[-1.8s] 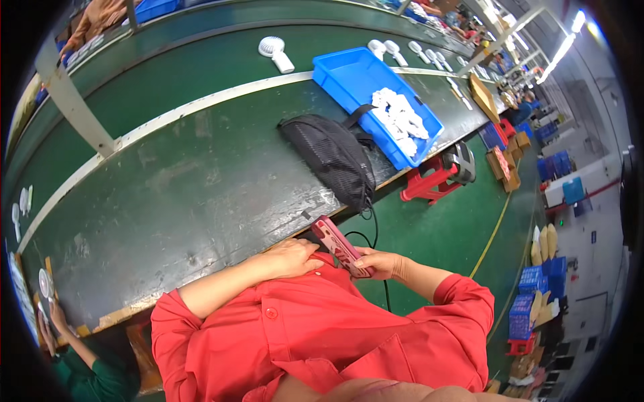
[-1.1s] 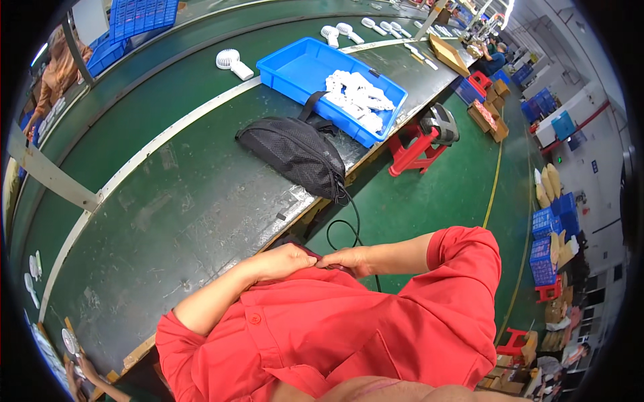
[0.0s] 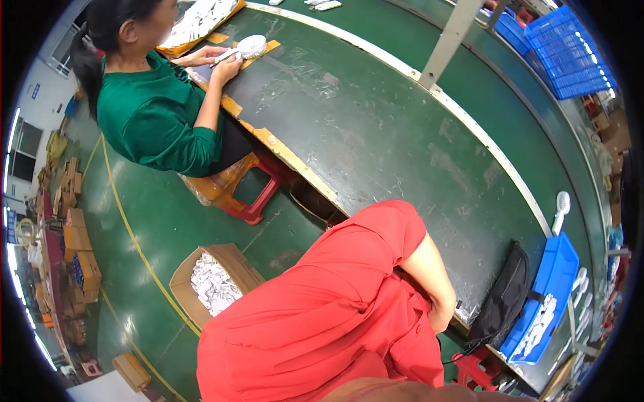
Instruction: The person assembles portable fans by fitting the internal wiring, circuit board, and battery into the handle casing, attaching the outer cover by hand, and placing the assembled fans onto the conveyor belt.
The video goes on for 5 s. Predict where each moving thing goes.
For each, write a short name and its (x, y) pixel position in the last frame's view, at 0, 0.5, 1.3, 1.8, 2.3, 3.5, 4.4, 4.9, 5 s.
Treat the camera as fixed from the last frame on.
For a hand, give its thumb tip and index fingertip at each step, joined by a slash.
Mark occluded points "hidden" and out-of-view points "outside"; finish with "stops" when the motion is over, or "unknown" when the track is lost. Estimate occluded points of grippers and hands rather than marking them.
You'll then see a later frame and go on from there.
white portable fan with wired handle casing: (322, 4) (322, 4) (322, 4) (322, 4) (322, 4) (364, 18) (368, 34) (466, 154) (486, 162)
left hand: (415, 334)/(417, 333) (414, 346)/(425, 342) (433, 316)/(437, 316) (437, 327)/(439, 328) (432, 338)/(438, 328) (356, 26)/(346, 27) (351, 29)/(354, 24) (416, 144)/(422, 145) (422, 155)/(432, 155)
right hand: (422, 320)/(419, 316) (421, 325)/(417, 322) (407, 338)/(405, 337) (405, 345)/(403, 344) (406, 351)/(405, 352) (449, 265)/(448, 254) (438, 243)/(436, 234) (451, 162)/(428, 157) (457, 176)/(446, 168)

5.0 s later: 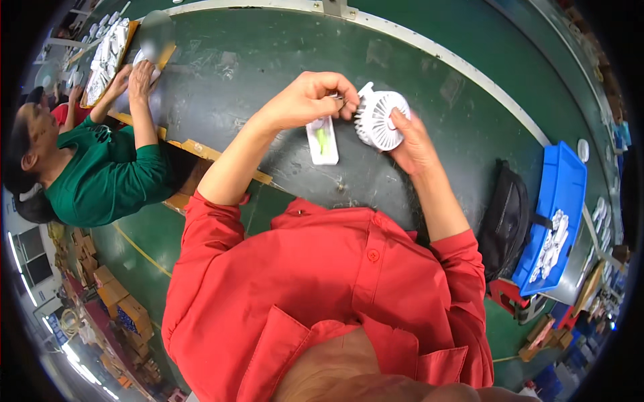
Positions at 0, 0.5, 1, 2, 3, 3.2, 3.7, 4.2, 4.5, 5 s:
white portable fan with wired handle casing: (368, 123) (429, 133) (417, 225) (429, 174) (406, 144) (405, 149) stops
left hand: (336, 104)/(349, 99) (370, 132)/(364, 97) (414, 166)/(422, 172) (401, 178)/(399, 184) (387, 141)/(397, 147) (390, 151)/(397, 154) (384, 156)/(393, 160) (387, 153)/(394, 160) stops
right hand: (393, 109)/(381, 101) (428, 142)/(458, 113) (413, 225)/(411, 167) (423, 153)/(423, 130) (410, 160)/(414, 145) (411, 160)/(413, 148) (407, 168)/(400, 154) (407, 170)/(403, 160) (409, 175)/(404, 161) (407, 178)/(401, 165)

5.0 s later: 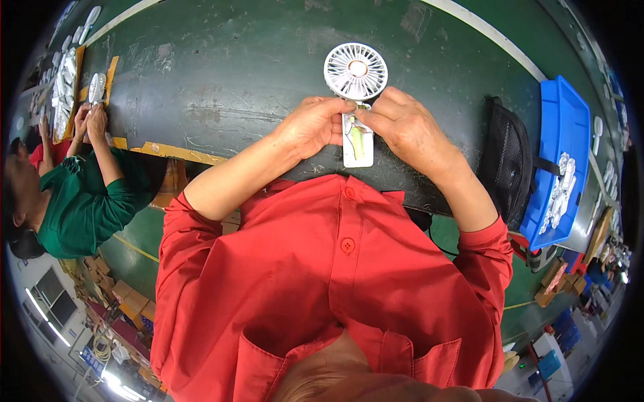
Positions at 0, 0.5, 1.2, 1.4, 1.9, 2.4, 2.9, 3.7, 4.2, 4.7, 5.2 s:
white portable fan with wired handle casing: (356, 95) (356, 95) (356, 94) (356, 95) (356, 94) (356, 96) (356, 94) (346, 86) (337, 88) (331, 85) (341, 85)
left hand: (350, 102)/(360, 109) (350, 103)/(360, 110) (360, 105)/(366, 112) (360, 105)/(366, 112) (361, 107)/(365, 112) (361, 107)/(366, 111) (361, 105)/(366, 112) (338, 99)/(349, 99) (340, 100)/(347, 103) (334, 95)/(342, 97) (343, 95)/(349, 96)
right hand: (377, 128)/(366, 114) (375, 137)/(368, 126) (378, 117)/(377, 110) (376, 121)/(379, 120) (393, 135)/(386, 120) (388, 142)/(380, 122) (374, 149)/(362, 136) (346, 126)/(348, 120) (545, 136)/(545, 135) (550, 185)/(551, 201) (569, 196)/(578, 200)

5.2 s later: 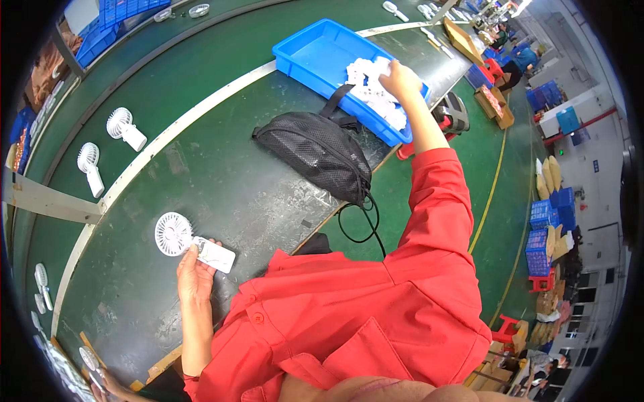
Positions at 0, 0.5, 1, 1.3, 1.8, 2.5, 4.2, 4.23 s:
white portable fan with wired handle casing: (188, 242) (162, 272) (147, 293) (148, 290) (152, 283) (156, 278) (161, 269) (161, 269)
white plastic handle cover: (383, 66) (217, 182) (176, 283) (175, 286) (176, 283) (180, 279) stops
left hand: (194, 246)/(199, 242) (199, 240)/(207, 231) (202, 251)/(207, 237) (205, 249)/(208, 236) (211, 250)/(211, 233) (209, 243)/(214, 234) (224, 264)/(207, 242) (224, 263)/(207, 242)
right hand: (379, 77)/(390, 66) (257, 165)/(248, 141) (231, 253)/(212, 234) (229, 257)/(208, 240) (230, 259)/(208, 241) (236, 259)/(212, 242) (222, 258)/(219, 249) (222, 258)/(219, 249)

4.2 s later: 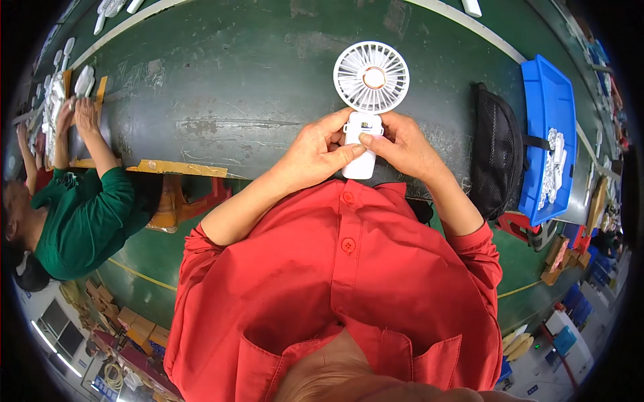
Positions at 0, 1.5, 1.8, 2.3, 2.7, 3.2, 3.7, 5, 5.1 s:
white portable fan with wired handle casing: (368, 106) outside outside outside stops
white plastic handle cover: (361, 144) outside outside outside stops
white portable fan with wired handle casing: hidden outside outside outside outside outside outside (368, 23) (383, 27)
left hand: (362, 148)/(364, 112) (373, 93)/(380, 77) (381, 93)/(394, 80) (297, 18)/(307, 11) outside outside outside (301, 56)/(277, 31) (320, 67)/(289, 35)
right hand: (362, 140)/(359, 126) outside outside outside outside outside outside (392, 40)/(395, 27) (407, 39)/(409, 25)

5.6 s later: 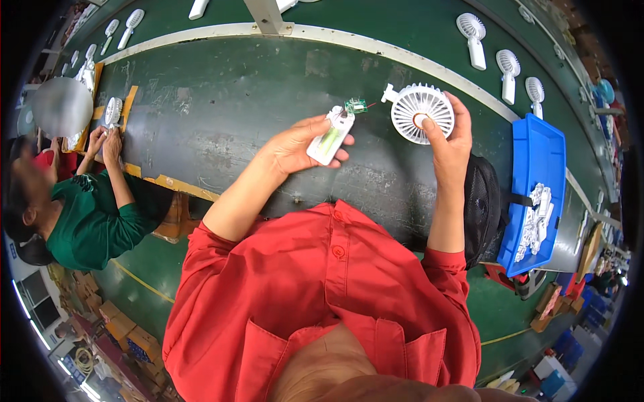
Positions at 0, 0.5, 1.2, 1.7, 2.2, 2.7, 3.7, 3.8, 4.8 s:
white portable fan with wired handle casing: (402, 115) (376, 134) (355, 134) (332, 125) (325, 122) (326, 127) stops
left hand: (327, 117)/(345, 122) (359, 160)/(361, 153) (346, 149)/(351, 156) (330, 136)/(341, 143) (327, 132)/(338, 134) (333, 141)/(340, 144) stops
right hand: (424, 119)/(443, 94) (401, 121)/(402, 95) (369, 118)/(362, 98) (366, 94)/(366, 84) (357, 130)/(352, 115) (347, 143)/(343, 131) (352, 148)/(345, 139) (352, 146)/(346, 138) (356, 158)/(343, 146)

